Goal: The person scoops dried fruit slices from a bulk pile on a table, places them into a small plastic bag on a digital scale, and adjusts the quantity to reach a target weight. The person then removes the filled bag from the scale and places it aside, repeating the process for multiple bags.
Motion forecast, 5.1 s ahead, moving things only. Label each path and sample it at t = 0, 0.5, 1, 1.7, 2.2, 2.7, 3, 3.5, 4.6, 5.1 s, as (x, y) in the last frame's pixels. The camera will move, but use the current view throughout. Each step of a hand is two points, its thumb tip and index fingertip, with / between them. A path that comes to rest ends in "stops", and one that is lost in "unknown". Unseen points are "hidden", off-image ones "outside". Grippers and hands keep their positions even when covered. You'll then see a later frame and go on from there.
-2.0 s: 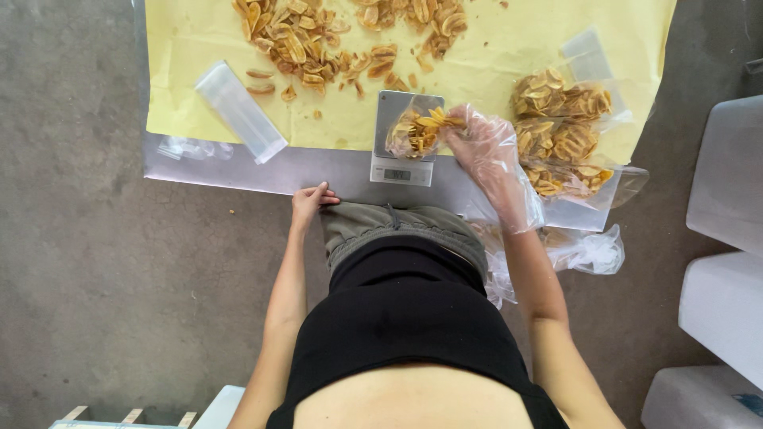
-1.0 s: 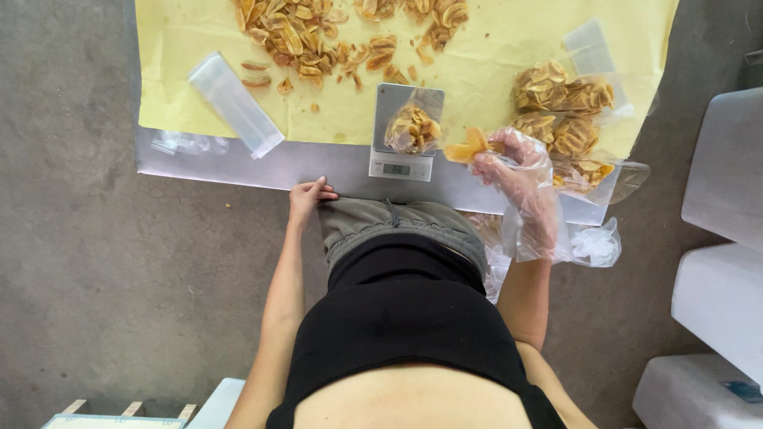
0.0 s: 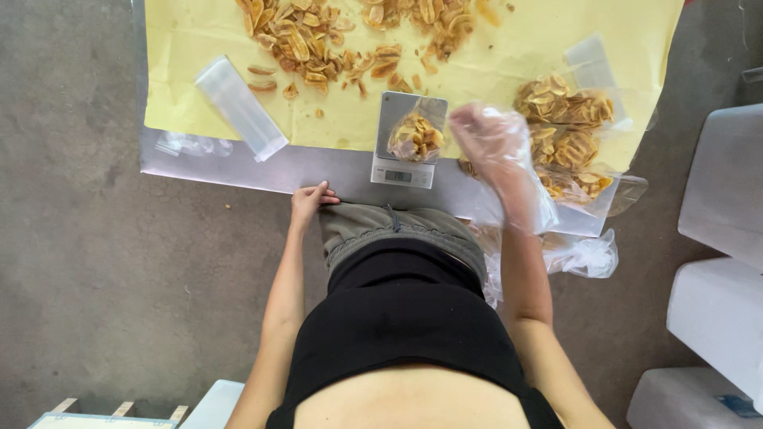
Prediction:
left hand: (327, 180)/(333, 192) (327, 179)/(334, 190) (327, 179)/(334, 191) (327, 179)/(333, 192) (328, 177)/(335, 190) (327, 179)/(334, 190) (327, 178)/(334, 190) (327, 178)/(334, 191) (361, 245)/(365, 239) outside
right hand: (451, 121)/(454, 117) (429, 126)/(431, 131) (466, 87)/(469, 86) (440, 127)/(442, 126) (414, 118)/(414, 121) (469, 73)/(475, 65) (441, 124)/(442, 119) (406, 125)/(398, 103) (510, 144)/(517, 136) (485, 139)/(491, 132)

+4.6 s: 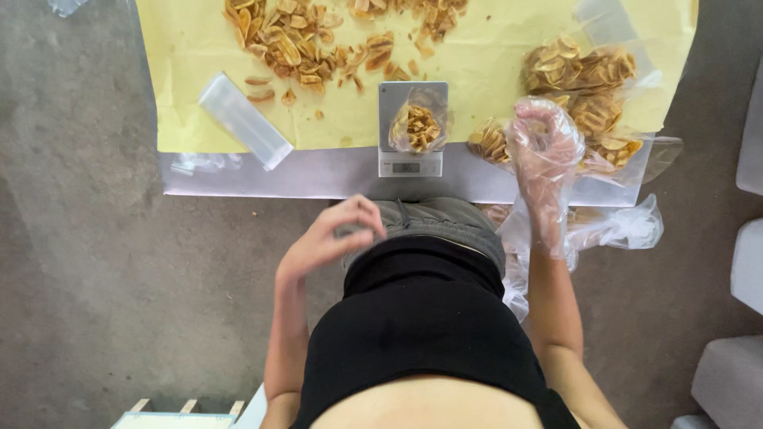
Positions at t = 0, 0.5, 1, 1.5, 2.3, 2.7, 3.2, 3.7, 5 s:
left hand: (366, 245)/(372, 239) outside (328, 402)/(350, 387) (355, 235)/(346, 224) (338, 231)/(337, 213) (349, 238)/(347, 234) (349, 234)/(344, 229) (336, 241)/(335, 231) (354, 235)/(346, 233)
right hand: (514, 121)/(520, 112) (485, 120)/(490, 112) (446, 116)/(447, 115) (415, 114)/(417, 113) (452, 147)/(457, 135) (436, 132)/(439, 125) (402, 103)/(405, 102) (393, 110)/(396, 105) (420, 131)/(417, 124)

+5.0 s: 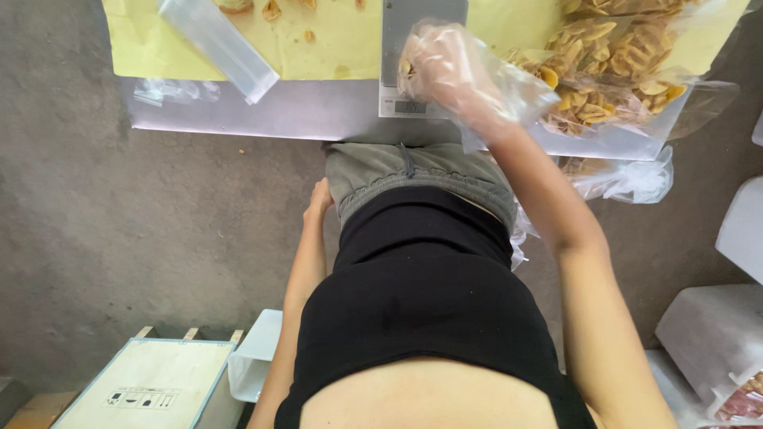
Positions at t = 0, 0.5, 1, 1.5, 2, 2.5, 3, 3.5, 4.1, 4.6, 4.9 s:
left hand: (349, 180)/(341, 177) (349, 177)/(341, 176) (326, 169)/(322, 174) (313, 120)/(307, 128) (314, 116)/(310, 127) (322, 123)/(310, 126) (321, 124)/(310, 127) (318, 123)/(311, 126) (321, 124)/(310, 125) (325, 124)/(309, 123) (329, 123)/(310, 122)
right hand: (430, 62)/(427, 54) (425, 47)/(422, 33) (422, 44)/(419, 26) (454, 33)/(466, 27) outside (492, 49)/(495, 32) (488, 44)/(490, 28) (442, 46)/(441, 33) (423, 50)/(440, 58) (432, 42)/(454, 44) outside

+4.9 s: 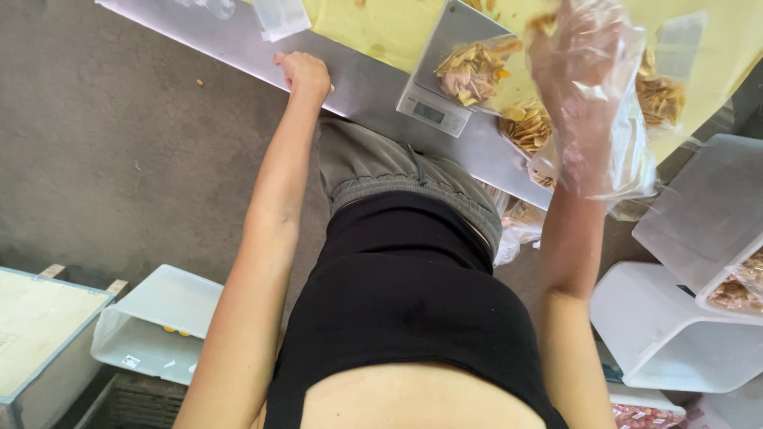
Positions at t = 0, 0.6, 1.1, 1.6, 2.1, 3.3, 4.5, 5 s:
clear bag of dried fruit slices: (472, 73) (472, 73) (472, 73) (472, 70) (589, 76) (573, 81) stops
left hand: (330, 93)/(310, 85) (331, 95)/(308, 84) (331, 94)/(308, 80) (329, 94)/(307, 69) (328, 91)/(307, 72) (329, 86)/(316, 93) (397, 43)/(383, 60) (383, 51)/(370, 69)
right hand: (551, 31)/(555, 27) (556, 56)/(562, 52) (551, 58)/(557, 59) (486, 83)/(500, 90) (576, 77)/(597, 84) outside outside outside

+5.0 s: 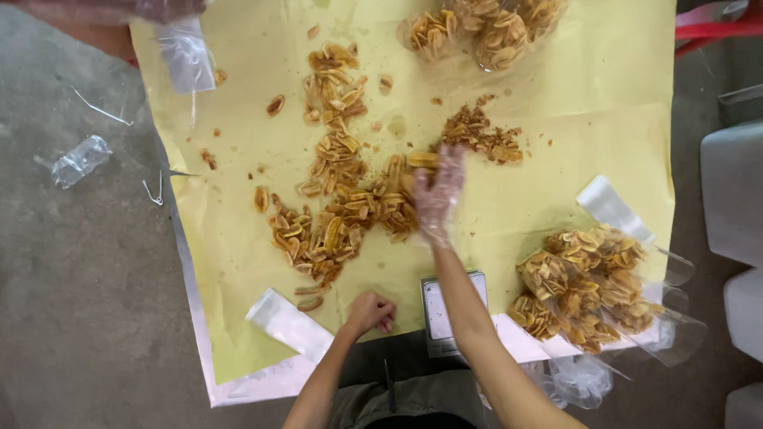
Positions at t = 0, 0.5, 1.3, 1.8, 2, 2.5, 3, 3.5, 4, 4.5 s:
clear bag of dried fruit slices: (503, 40) (503, 40) (480, 168) (426, 250) (406, 281) (470, 312) stops
clear bag of dried fruit slices: (432, 32) (432, 32) (450, 194) (360, 288) stops
bunch of filled fruit bags: (590, 286) (590, 286) (590, 286) (590, 286) (590, 286) (590, 286) (590, 286) (590, 286) (556, 280) (588, 300)
left hand: (394, 304)/(392, 320) (393, 305)/(390, 321) (397, 288)/(399, 300) (361, 299)/(359, 279) (360, 299)/(359, 277) (361, 319)/(368, 308) (370, 342)/(376, 330) (538, 346)/(572, 317) (538, 272)/(560, 261) (555, 292)/(560, 294)
right hand: (417, 164)/(446, 139) (496, 61)/(551, 51) (490, 175)/(491, 181) (368, 285)/(393, 283) (411, 300)/(417, 298) (464, 346)/(474, 337) (511, 379)/(529, 369) (612, 351)/(674, 335) (587, 301)/(590, 291) (627, 332)/(632, 331)

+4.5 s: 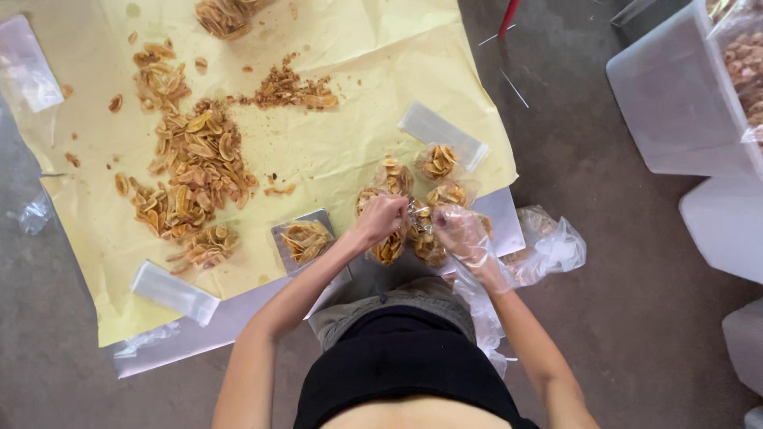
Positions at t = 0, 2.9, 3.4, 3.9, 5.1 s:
bunch of filled fruit bags: (410, 210) (176, 55) hidden hidden (155, 51)
clear bag of dried fruit slices: (479, 226) (479, 226) (479, 226) (462, 205) (425, 53)
left hand: (398, 215)/(400, 215) (139, 16)/(131, 20) unknown
right hand: (435, 227)/(439, 225) (442, 53)/(446, 18) (425, 185)/(435, 139) (454, 177)/(464, 165) (385, 117)/(392, 101)

